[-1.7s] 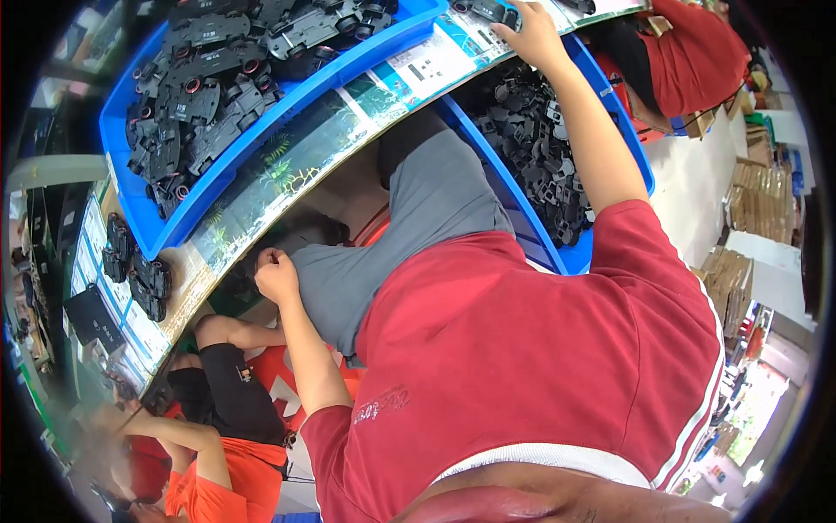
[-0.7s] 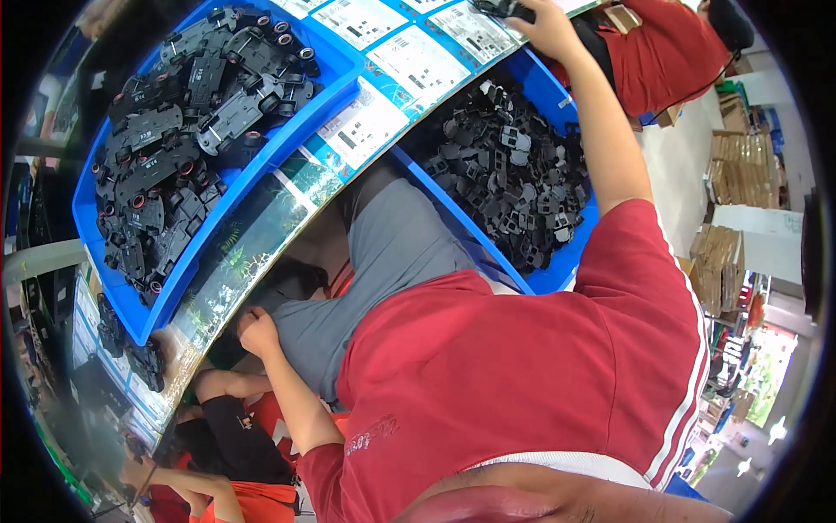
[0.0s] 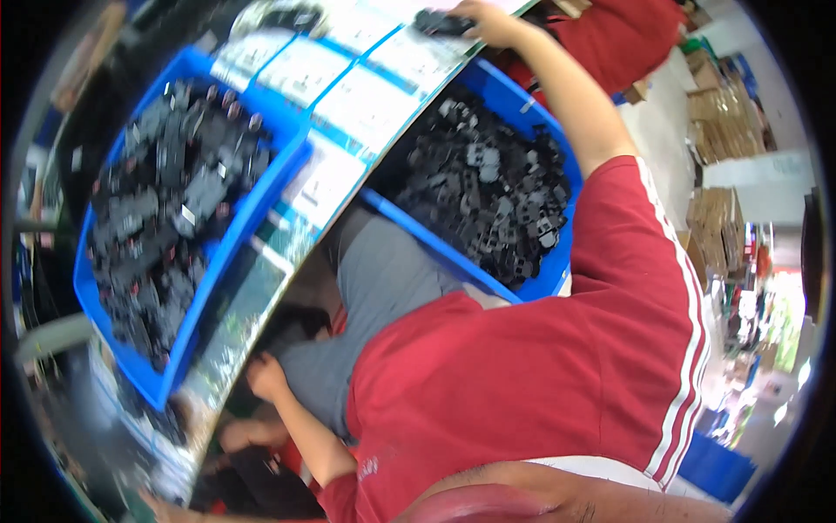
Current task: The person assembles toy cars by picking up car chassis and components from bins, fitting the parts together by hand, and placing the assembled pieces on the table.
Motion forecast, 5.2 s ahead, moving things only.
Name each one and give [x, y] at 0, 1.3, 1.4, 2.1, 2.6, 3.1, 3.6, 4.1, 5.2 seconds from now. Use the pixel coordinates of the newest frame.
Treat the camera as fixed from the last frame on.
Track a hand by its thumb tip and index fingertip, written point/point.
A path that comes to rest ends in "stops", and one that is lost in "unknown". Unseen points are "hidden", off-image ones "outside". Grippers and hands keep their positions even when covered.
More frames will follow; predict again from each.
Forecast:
black toy car chassis: [441, 22] [440, 39] [439, 45] [331, 312] [311, 349] [307, 357] [218, 469] [174, 434] [174, 445]
left hand: [264, 354]/[263, 366] [267, 355]/[265, 356] [269, 355]/[268, 355] [333, 332]/[310, 290] [330, 372]/[310, 342] [312, 365]/[287, 341] [222, 469]/[203, 468] [170, 447]/[175, 444] [267, 372]/[267, 373]
right hand: [464, 39]/[443, 18] [453, 56]/[465, 39] [450, 64]/[463, 47] [369, 328]/[341, 293] [348, 358]/[314, 334] [358, 368]/[306, 343] [302, 201]/[297, 197] [306, 210]/[297, 206] [304, 210]/[293, 203]

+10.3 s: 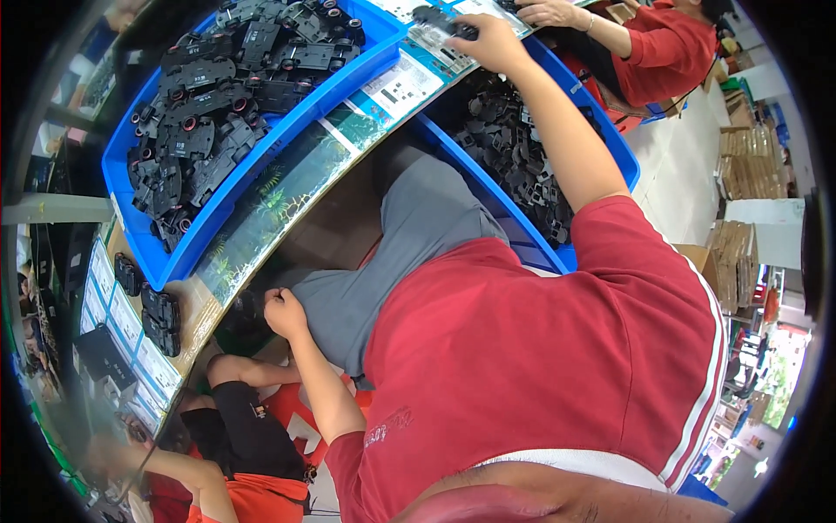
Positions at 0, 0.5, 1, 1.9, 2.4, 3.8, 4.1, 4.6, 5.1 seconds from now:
black toy car chassis: [444, 22] [525, 12] [527, 11] [531, 10] [403, 144] [124, 322] [130, 301] stops
right hand: [454, 42]/[461, 20] [547, 9]/outside [543, 16]/outside [531, 17]/outside [429, 170]/[426, 131] [364, 107]/[372, 108] [361, 109]/[368, 110] [360, 110]/[367, 110] [332, 53]/[337, 33]

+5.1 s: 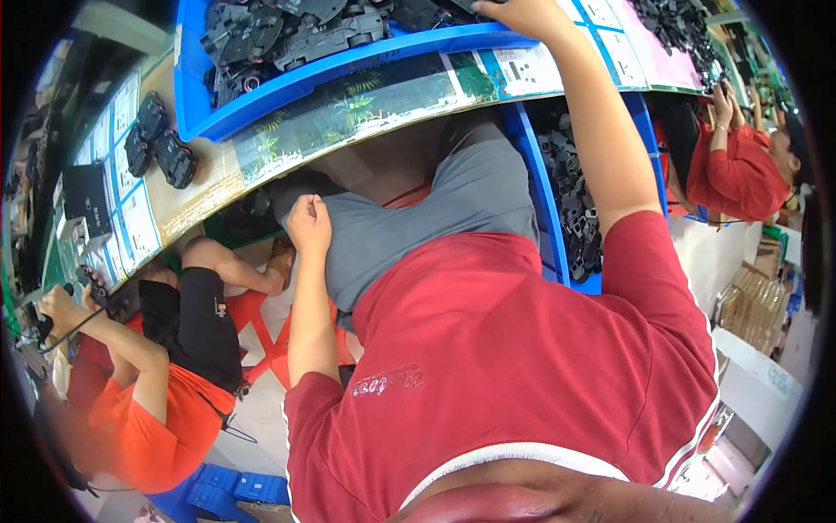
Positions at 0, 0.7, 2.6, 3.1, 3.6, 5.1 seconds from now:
black toy car chassis: hidden [593, 29] [564, 33] [543, 31] [545, 26] [557, 29]
right hand: [484, 3]/outside [612, 21]/[589, 19] [553, 48]/[576, 38] [538, 50]/[559, 38] [545, 48]/[568, 37] [545, 49]/[568, 39]

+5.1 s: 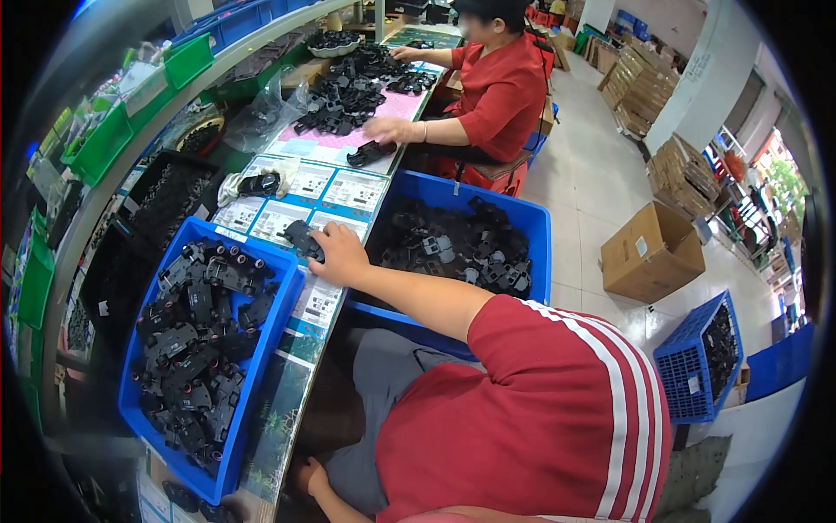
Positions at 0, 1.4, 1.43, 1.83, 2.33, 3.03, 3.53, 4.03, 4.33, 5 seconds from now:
black toy car chassis: [304, 241] [373, 144] [372, 146] [370, 152] [367, 153] [369, 152] [366, 227] [303, 452] outside outside
black toy car body shell: [371, 153] [371, 153] [371, 153] [370, 158] [367, 158] [368, 158] [365, 226] hidden hidden hidden
left hand: [310, 459]/[306, 461] [316, 467]/[315, 470] [317, 467]/[315, 470] [316, 465]/[312, 469] [317, 467]/[313, 467] [315, 465]/[311, 465] [339, 427]/[340, 425] [323, 439]/[314, 425] [312, 500]/[290, 498] outside
right hand: [314, 262]/[316, 235] [379, 140]/[376, 125] [380, 140]/[376, 126] [386, 154]/[371, 144] [381, 157]/[368, 142] [379, 159]/[375, 141] [382, 245]/[383, 223] [365, 414]/[334, 400] [304, 312]/[310, 311] [307, 315]/[311, 313]

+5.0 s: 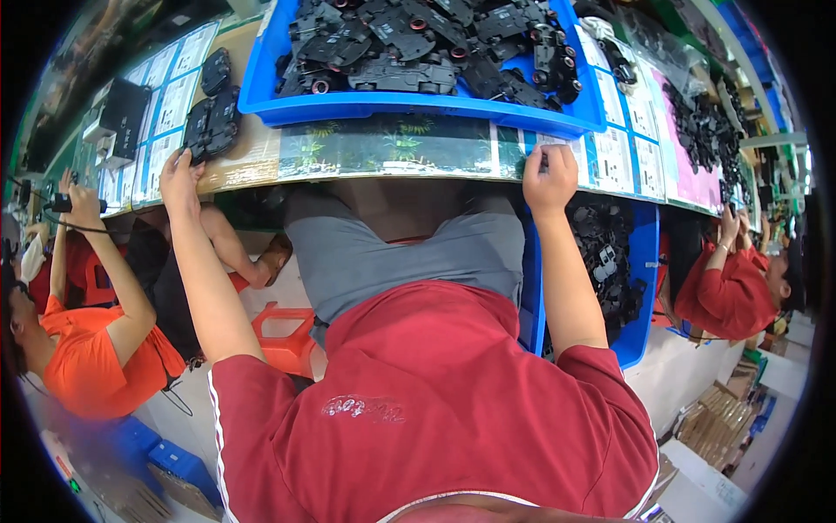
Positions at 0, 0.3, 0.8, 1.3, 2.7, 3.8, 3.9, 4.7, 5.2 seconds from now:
black toy car chassis: hidden hidden [532, 28] [593, 101] [643, 159] [592, 172] [593, 173] [641, 158] [668, 172]
left hand: [189, 151]/[187, 150] [209, 164]/[194, 162] [303, 135]/[300, 135] [302, 137]/[301, 135] [293, 135]/[289, 132] [290, 134]/[286, 132] stops
right hand: [538, 149]/[541, 153] [564, 152]/[566, 159] [518, 43]/[549, 16] [632, 129]/[645, 121] [638, 167]/[654, 176] [603, 158]/[611, 160] [606, 157]/[614, 159] [638, 177]/[650, 159] [670, 189]/[677, 173]

